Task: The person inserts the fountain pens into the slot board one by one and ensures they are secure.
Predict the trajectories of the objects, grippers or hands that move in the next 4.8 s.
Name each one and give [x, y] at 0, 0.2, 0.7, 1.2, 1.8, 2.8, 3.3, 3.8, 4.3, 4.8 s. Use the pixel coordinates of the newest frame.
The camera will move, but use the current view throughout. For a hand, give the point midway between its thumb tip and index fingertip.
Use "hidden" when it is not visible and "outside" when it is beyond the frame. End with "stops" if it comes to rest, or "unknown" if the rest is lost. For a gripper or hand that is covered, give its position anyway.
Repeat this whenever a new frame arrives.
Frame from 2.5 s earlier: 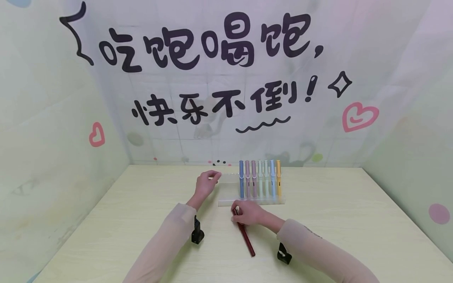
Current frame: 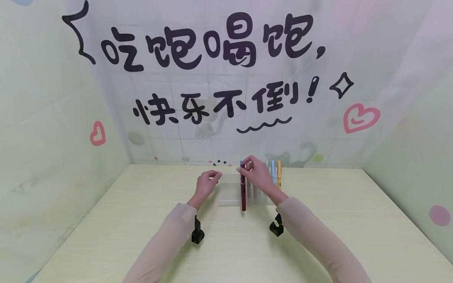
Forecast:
dark red fountain pen: [243, 188] [241, 183] [239, 175] [237, 178] [237, 181] [236, 181] [237, 180] [236, 180] [236, 180] hidden
right hand: [234, 167] [233, 163] [232, 157] [229, 162] [228, 165] stops

